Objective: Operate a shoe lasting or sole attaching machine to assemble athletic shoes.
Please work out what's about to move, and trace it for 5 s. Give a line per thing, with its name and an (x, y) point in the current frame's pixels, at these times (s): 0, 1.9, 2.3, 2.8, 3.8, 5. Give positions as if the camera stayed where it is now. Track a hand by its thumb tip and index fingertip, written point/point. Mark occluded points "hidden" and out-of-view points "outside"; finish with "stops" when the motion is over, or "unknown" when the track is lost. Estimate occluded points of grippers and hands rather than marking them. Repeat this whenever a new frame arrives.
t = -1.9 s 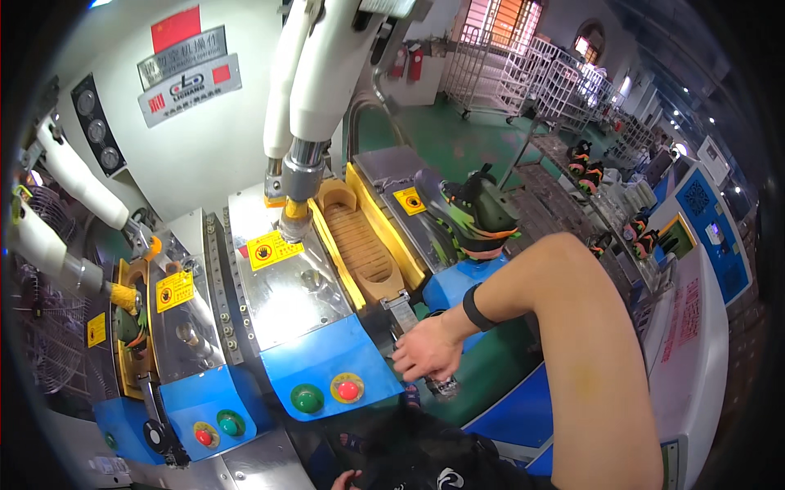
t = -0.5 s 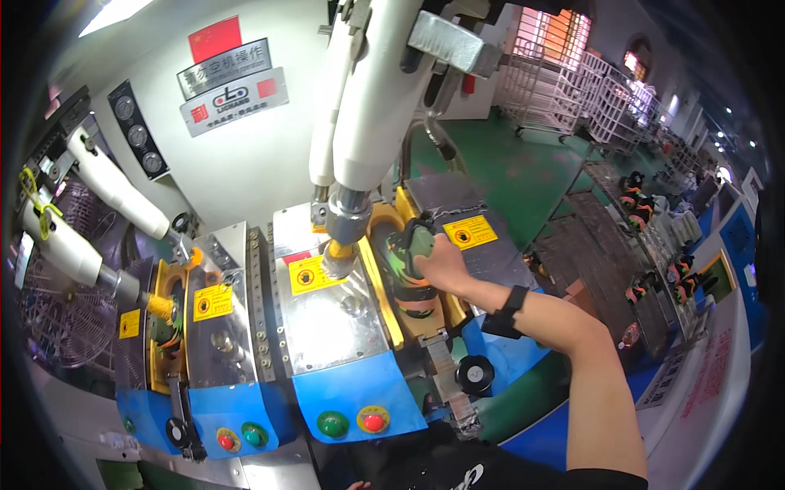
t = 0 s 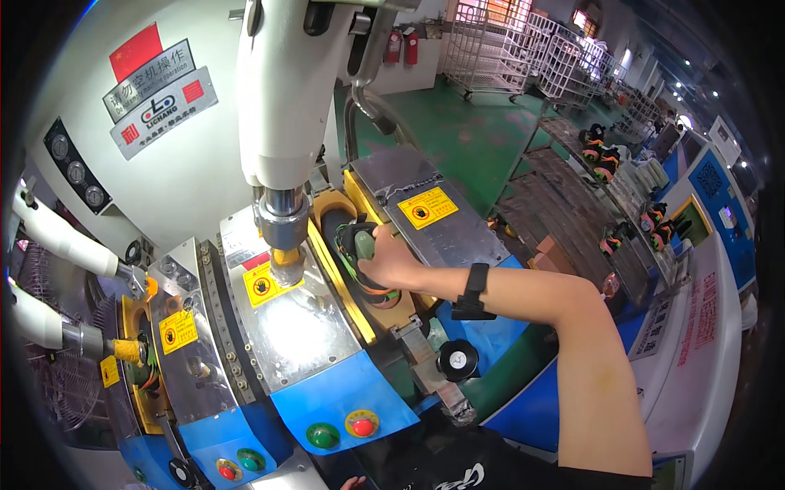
left hand: outside/(357, 478) (242, 418)/(232, 401) outside outside outside outside
right hand: (365, 271)/(376, 248) (399, 340)/(399, 313) (345, 138)/(359, 134) (348, 130)/(368, 149) (293, 483)/(273, 470) outside

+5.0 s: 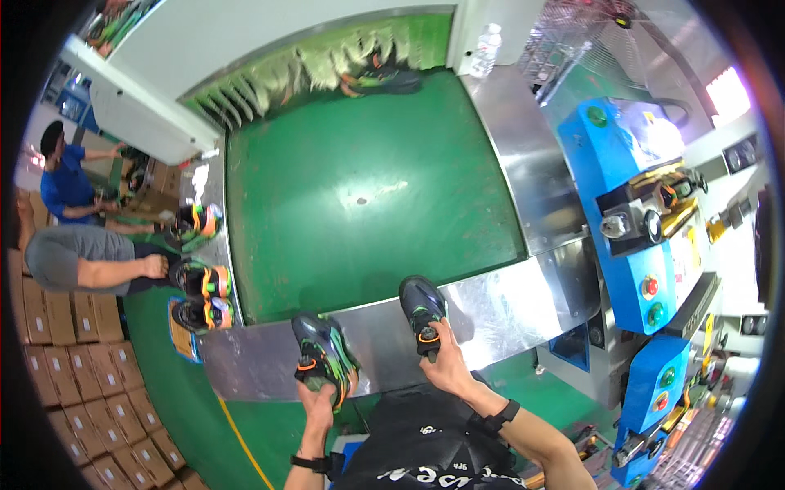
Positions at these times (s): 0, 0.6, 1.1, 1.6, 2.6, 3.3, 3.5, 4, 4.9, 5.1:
black, green and orange athletic shoe: (324, 355) (350, 354) hidden hidden (549, 421) stops
black, green and orange athletic shoe: (424, 315) (394, 336) hidden hidden hidden hidden hidden hidden hidden hidden
black, green and orange athletic shoe: (678, 190) (678, 190) (678, 190) (678, 190) (678, 190) (667, 191) (679, 181) (561, 141) (584, 243) (574, 248)
black, green and orange athletic shoe: (383, 81) (383, 81) (383, 81) (380, 88) (579, 353) (679, 290) (683, 296) (674, 192) stops
left hand: (331, 389)/(310, 362) (357, 374)/(321, 349) (313, 223)/(296, 208) (315, 226)/(302, 211) (556, 371)/(559, 324) (672, 193)/(674, 185) (685, 179)/(685, 175) (545, 154)/(539, 145) (578, 235)/(568, 202) (614, 208)/(606, 181)
right hand: (429, 356)/(439, 320) (402, 364)/(401, 326) (397, 126)/(407, 97) (384, 101)/(400, 86) (564, 411)/(603, 361) (674, 340)/(674, 324) (682, 329)/(683, 319) (683, 188)/(684, 194) (676, 178)/(688, 190) (645, 181)/(656, 166)

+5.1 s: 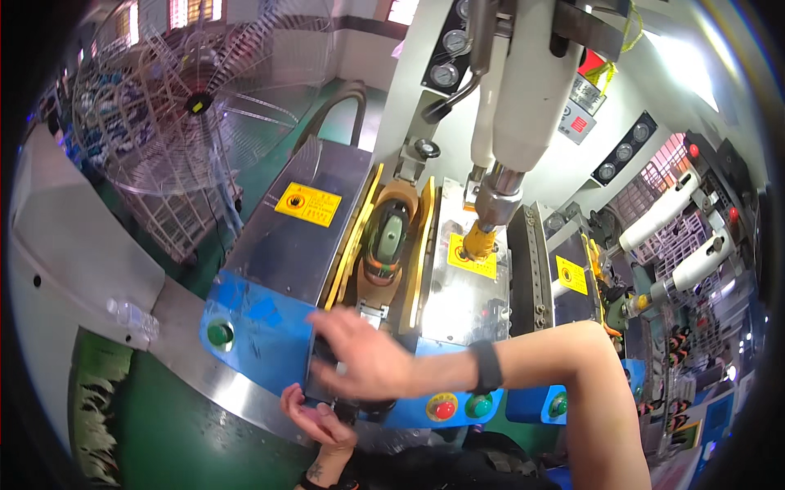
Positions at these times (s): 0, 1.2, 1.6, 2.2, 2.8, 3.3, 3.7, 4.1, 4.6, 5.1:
black, green and orange athletic shoe: (614, 316) (614, 316) (614, 316) (614, 316) (614, 316) (614, 316) (614, 316) (614, 316) (614, 316) (598, 303)
black, green and orange athletic shoe: (336, 459) (337, 468) outside outside outside hidden outside stops
left hand: (325, 410)/(294, 389) (357, 480)/(326, 467) outside outside outside unknown
right hand: (323, 355)/(321, 312) (481, 466)/(473, 447) outside outside outside unknown

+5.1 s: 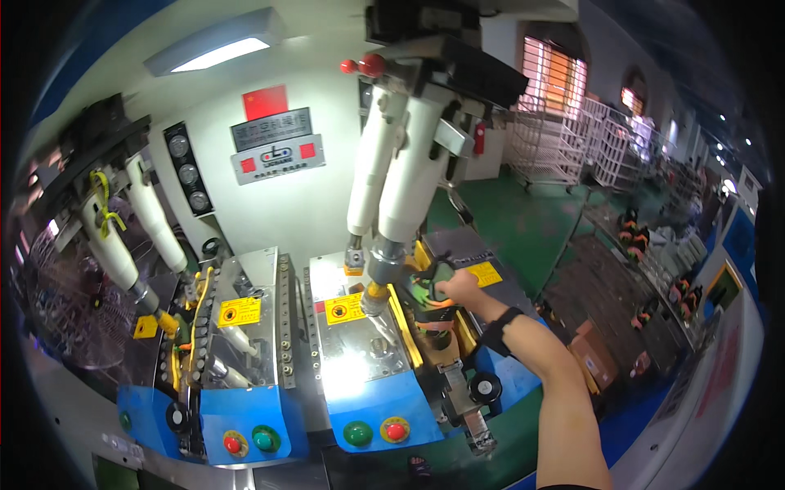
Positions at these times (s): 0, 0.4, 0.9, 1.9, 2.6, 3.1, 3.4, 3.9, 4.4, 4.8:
black, green and orange athletic shoe: (432, 294) (475, 430) outside outside outside outside outside hidden hidden hidden
left hand: outside outside/(355, 483) outside outside outside unknown
right hand: (439, 289)/(450, 290) (522, 446)/(526, 425) outside outside unknown

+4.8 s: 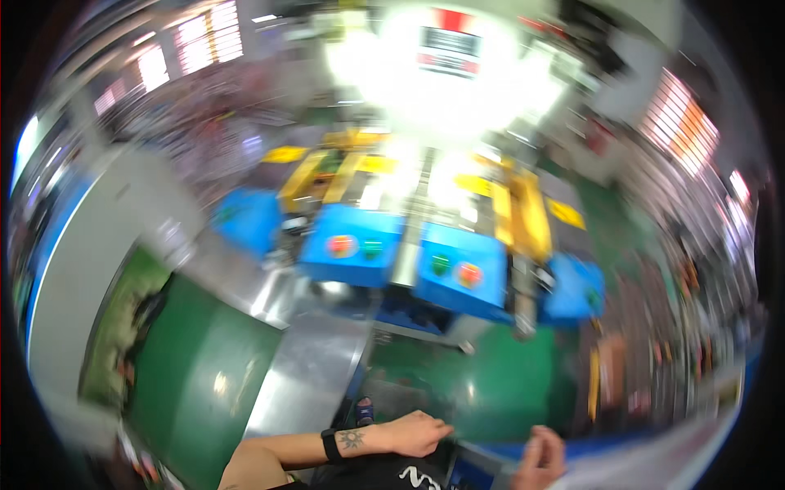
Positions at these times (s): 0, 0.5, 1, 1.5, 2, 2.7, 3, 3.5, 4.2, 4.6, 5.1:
black, green and orange athletic shoe: (324, 169) (324, 169) (324, 169) (324, 169) (324, 169) (325, 160) (330, 172) (219, 229) (261, 293) (289, 330) (291, 329)
black, green and orange athletic shoe: hidden (131, 319) (139, 316) (162, 363) (193, 362) (344, 216) (349, 198) (317, 157) (329, 169) (324, 168) (321, 160)
left hand: (434, 447)/(447, 433) (230, 412)/(224, 401) (197, 418)/(186, 414) (188, 412)/(179, 411) (197, 387)/(217, 366) (316, 185)/(300, 174) (329, 170)/(334, 164) (197, 255)/(202, 246) (298, 361)/(280, 350) (291, 340)/(272, 320) (276, 253)/(262, 243)
right hand: (543, 447)/(548, 438) (280, 389)/(281, 378) (159, 315)/(155, 297) (191, 363)/(197, 355) (225, 372)/(229, 330) (383, 271)/(390, 256) (369, 236)/(387, 227) (331, 153)/(334, 157) (335, 167)/(347, 158) (324, 164)/(343, 154) (263, 227)/(268, 212)

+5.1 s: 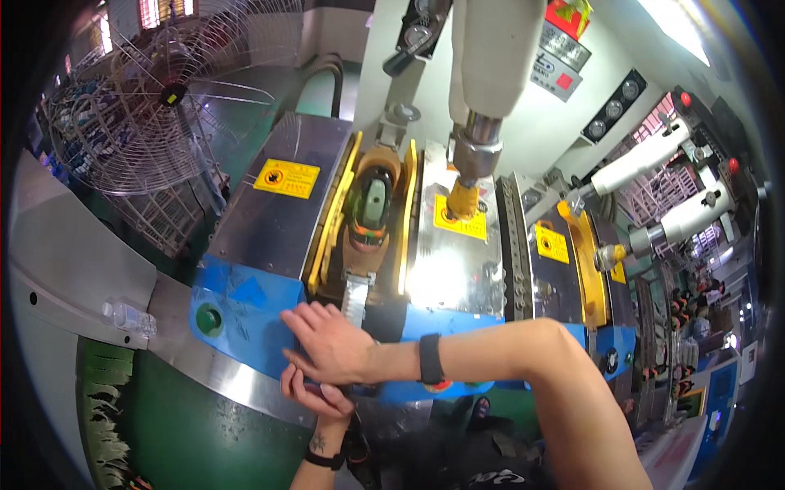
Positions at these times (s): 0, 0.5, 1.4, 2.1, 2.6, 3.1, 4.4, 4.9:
black, green and orange athletic shoe: (352, 448) (351, 444) outside outside hidden hidden outside hidden
left hand: (327, 385)/(296, 368) (378, 472)/(326, 457) outside outside outside unknown
right hand: (294, 348)/(292, 312) (463, 388)/(469, 344) outside outside outside unknown

